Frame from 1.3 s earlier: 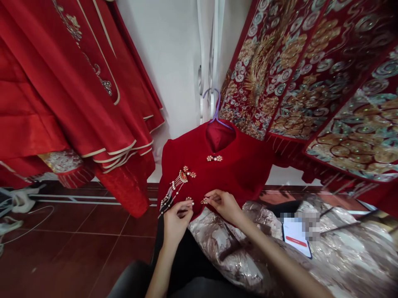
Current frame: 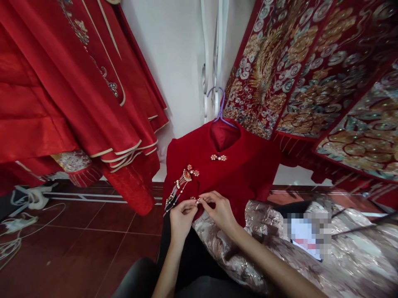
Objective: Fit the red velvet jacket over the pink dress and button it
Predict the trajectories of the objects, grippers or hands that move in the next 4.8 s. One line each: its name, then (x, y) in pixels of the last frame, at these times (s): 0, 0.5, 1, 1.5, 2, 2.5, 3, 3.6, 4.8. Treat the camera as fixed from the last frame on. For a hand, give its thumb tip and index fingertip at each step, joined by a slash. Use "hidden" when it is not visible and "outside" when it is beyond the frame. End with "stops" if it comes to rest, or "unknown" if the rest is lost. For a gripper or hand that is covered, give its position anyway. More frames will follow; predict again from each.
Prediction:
red velvet jacket: (218, 174) (217, 172) (218, 174) (219, 173) (219, 173) (223, 173) (227, 175) (228, 177) (230, 138)
pink brocade dress: (243, 252) (243, 252) (243, 252) (243, 252) (243, 252) (243, 252) (243, 252) (243, 252) (235, 218)
left hand: (197, 205)/(196, 202) (189, 201)/(190, 199) (198, 204)/(199, 201) (199, 204)/(195, 203) (202, 200)/(196, 195) (198, 174)/(198, 172) (219, 162)/(222, 157) (220, 161)/(222, 162) (193, 140)/(187, 138)
right hand: (202, 200)/(199, 197) (218, 190)/(215, 190) (203, 201)/(203, 199) (203, 202)/(201, 200) (207, 206)/(207, 204) (222, 211)/(220, 207) (236, 225)/(229, 219) (239, 176)/(234, 170) (253, 153)/(260, 138)

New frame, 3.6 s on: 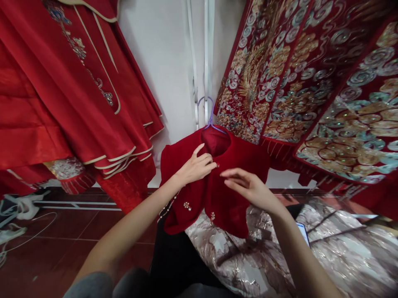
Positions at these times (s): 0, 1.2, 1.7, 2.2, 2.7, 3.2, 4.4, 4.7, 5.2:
red velvet jacket: (215, 182) (215, 146) (213, 148) (164, 195) stops
pink brocade dress: (236, 255) (225, 223) (224, 225) (222, 223) (222, 225) (225, 227) stops
left hand: (211, 166)/(213, 168) (185, 146)/(180, 145) (186, 146)/(178, 144) (178, 146)/(175, 151) (164, 164)/(166, 163) (178, 156)/(183, 161) (179, 155)/(179, 159) (171, 156)/(171, 159) (168, 151)/(166, 155)
right hand: (227, 181)/(222, 176) (242, 159)/(248, 144) (245, 148)/(256, 143) (243, 152)/(246, 143) (258, 160)/(258, 162) (253, 190)/(249, 190) (242, 150)/(243, 144) (242, 149)/(244, 149) (249, 139)/(250, 144)

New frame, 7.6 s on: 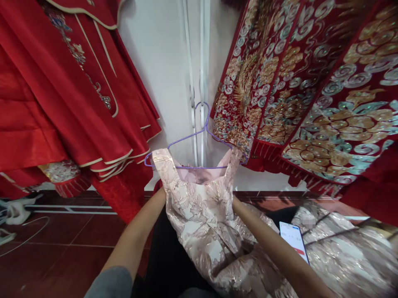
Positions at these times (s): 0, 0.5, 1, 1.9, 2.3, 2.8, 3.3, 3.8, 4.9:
red velvet jacket: hidden hidden (158, 194) (159, 187) (205, 157) (207, 154) (205, 155) (205, 156) (209, 184)

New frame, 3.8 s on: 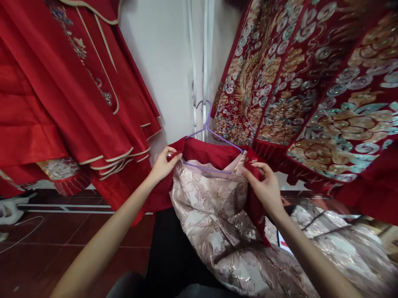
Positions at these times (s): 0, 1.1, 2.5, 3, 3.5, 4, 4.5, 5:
red velvet jacket: (210, 154) (215, 182) (210, 178) (210, 177) (209, 173) (209, 181) (209, 178) (209, 178)
left hand: (182, 154)/(177, 154) (204, 172)/(202, 169) (206, 172)/(209, 172) (206, 166)/(209, 173) (201, 170)/(208, 170) (179, 173)/(179, 175) (183, 179)/(183, 178) (181, 177)/(182, 177)
right hand: (245, 169)/(250, 166) (212, 173)/(211, 169) (209, 178)/(217, 168) (204, 197)/(215, 170) (226, 188)/(225, 179) (216, 214)/(213, 200) (196, 191)/(203, 179) (193, 183)/(194, 174)

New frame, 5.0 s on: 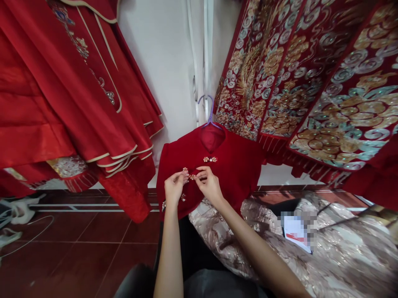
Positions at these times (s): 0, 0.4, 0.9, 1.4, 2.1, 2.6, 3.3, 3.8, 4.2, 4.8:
left hand: (186, 173)/(186, 172) (190, 176)/(188, 173) (192, 177)/(189, 173) (188, 178)/(187, 175) (188, 206)/(186, 203) (187, 204)/(187, 199) (190, 205)/(189, 201) (189, 203)/(190, 201) (176, 200)/(177, 199) (190, 203)/(191, 204)
right hand: (197, 177)/(198, 169) (195, 174)/(196, 168) (195, 173)/(195, 170) (197, 175)/(194, 171) (206, 204)/(208, 200) (195, 200)/(195, 197) (193, 200)/(192, 196) (193, 199)/(192, 199) (205, 190)/(205, 191) (196, 204)/(196, 200)

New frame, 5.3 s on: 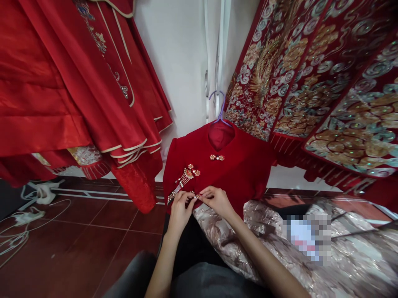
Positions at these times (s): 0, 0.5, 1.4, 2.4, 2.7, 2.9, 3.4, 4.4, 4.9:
red velvet jacket: (218, 174) (218, 173) (218, 173) (220, 174) (222, 175) (223, 176) (221, 175) (217, 139) (269, 178)
pink brocade dress: (239, 252) (239, 252) (239, 252) (239, 252) (239, 252) (239, 252) (239, 252) (231, 216) (231, 217)
left hand: (195, 198)/(196, 197) (198, 198)/(194, 198) (199, 196)/(192, 191) (206, 167)/(208, 174) (221, 160)/(219, 156) (222, 160)/(221, 159) (221, 160)/(225, 162) (192, 143)/(188, 147) (184, 138)/(178, 144)
right hand: (199, 198)/(200, 195) (199, 198)/(200, 195) (203, 201)/(204, 197) (216, 210)/(212, 204) (225, 218)/(219, 212) (232, 218)/(224, 213) (228, 188)/(225, 186) (247, 145)/(256, 136) (242, 151)/(247, 152)

